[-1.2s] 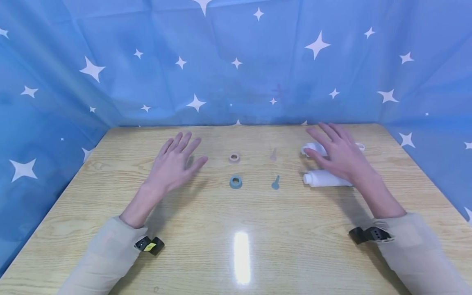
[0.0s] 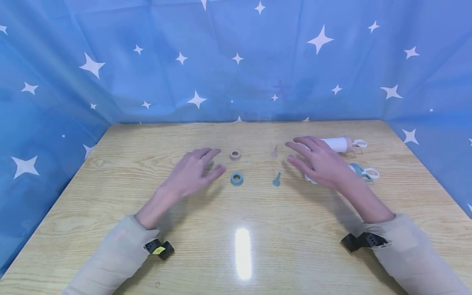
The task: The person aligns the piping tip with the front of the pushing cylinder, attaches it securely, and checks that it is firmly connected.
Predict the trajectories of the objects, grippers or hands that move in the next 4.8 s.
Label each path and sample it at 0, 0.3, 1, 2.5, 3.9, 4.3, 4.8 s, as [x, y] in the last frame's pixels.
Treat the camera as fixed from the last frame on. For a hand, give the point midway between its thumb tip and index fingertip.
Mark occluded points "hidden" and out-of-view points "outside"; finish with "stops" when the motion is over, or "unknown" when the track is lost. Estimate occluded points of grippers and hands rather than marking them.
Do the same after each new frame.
teal coupler ring: [237, 179] [237, 179] [237, 179] [237, 179] [242, 171] [244, 169] [248, 166]
teal piping tip: [277, 180] [277, 180] [277, 180] [275, 180] [279, 168] [280, 166] [281, 162]
left hand: [228, 158] [230, 162] [235, 166] [247, 179] [252, 172] [254, 171] [257, 169]
right hand: [294, 153] [291, 157] [284, 167] [280, 184] [284, 171] [284, 170] [286, 166]

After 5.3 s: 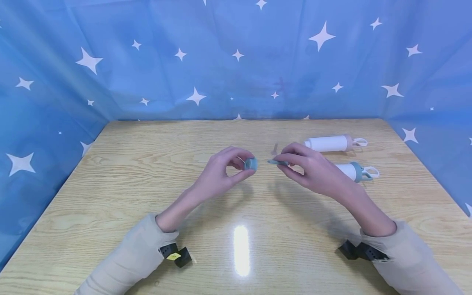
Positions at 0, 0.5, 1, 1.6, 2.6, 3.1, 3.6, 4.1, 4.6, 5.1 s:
teal coupler ring: [251, 165] [255, 164] [258, 166] [261, 168] [262, 167] [261, 166] [263, 167] [266, 170] stops
teal piping tip: [279, 162] [278, 164] [273, 167] [272, 169] [266, 171] [261, 170] [258, 166] stops
left hand: [259, 166] [262, 167] [265, 169] [267, 171] [268, 171] [267, 168] [268, 169] [270, 172] stops
right hand: [284, 167] [283, 167] [280, 170] [278, 171] [273, 174] [275, 170] stops

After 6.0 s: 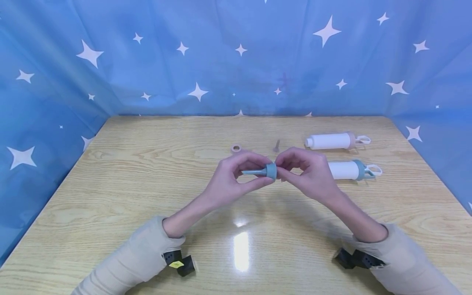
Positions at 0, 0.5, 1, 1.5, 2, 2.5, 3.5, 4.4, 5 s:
teal coupler ring: [271, 171] [272, 172] [271, 171] [269, 168] [266, 166] [265, 165] [264, 164] stops
left hand: [276, 174] [276, 175] [276, 173] [274, 171] [271, 168] [270, 167] [269, 166] stops
right hand: [281, 168] [281, 169] [280, 169] [280, 169] [284, 164] [287, 164] [302, 165] [321, 165] [332, 168]

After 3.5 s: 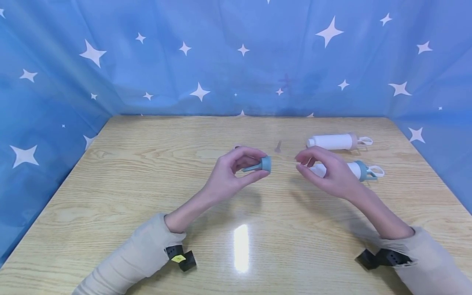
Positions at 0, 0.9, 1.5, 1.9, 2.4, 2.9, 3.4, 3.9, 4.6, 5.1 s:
white piping cylinder with teal cap: [340, 170] [340, 170] [340, 170] [340, 170] [338, 170] [337, 171] [333, 169] [324, 167] [312, 164] [305, 163]
right hand: [304, 165] [323, 165] [334, 169] [338, 170] [343, 172] [343, 173] [338, 171] [330, 168] [319, 167] [313, 166]

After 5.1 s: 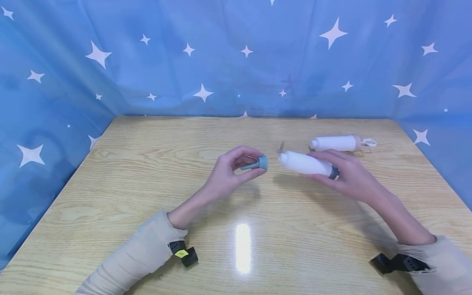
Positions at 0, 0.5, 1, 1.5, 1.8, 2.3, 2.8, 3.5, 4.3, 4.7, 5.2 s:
teal piping tip: [253, 166] [253, 165] [252, 165] [251, 163] [250, 162] [247, 159] stops
white piping cylinder with teal cap: [309, 165] [303, 165] [299, 166] [292, 164] [290, 162] stops
left hand: [268, 165] [268, 164] [268, 164] [268, 163] [267, 162] [265, 159] stops
right hand: [316, 168] [312, 169] [305, 169] [301, 167] [300, 163] stops

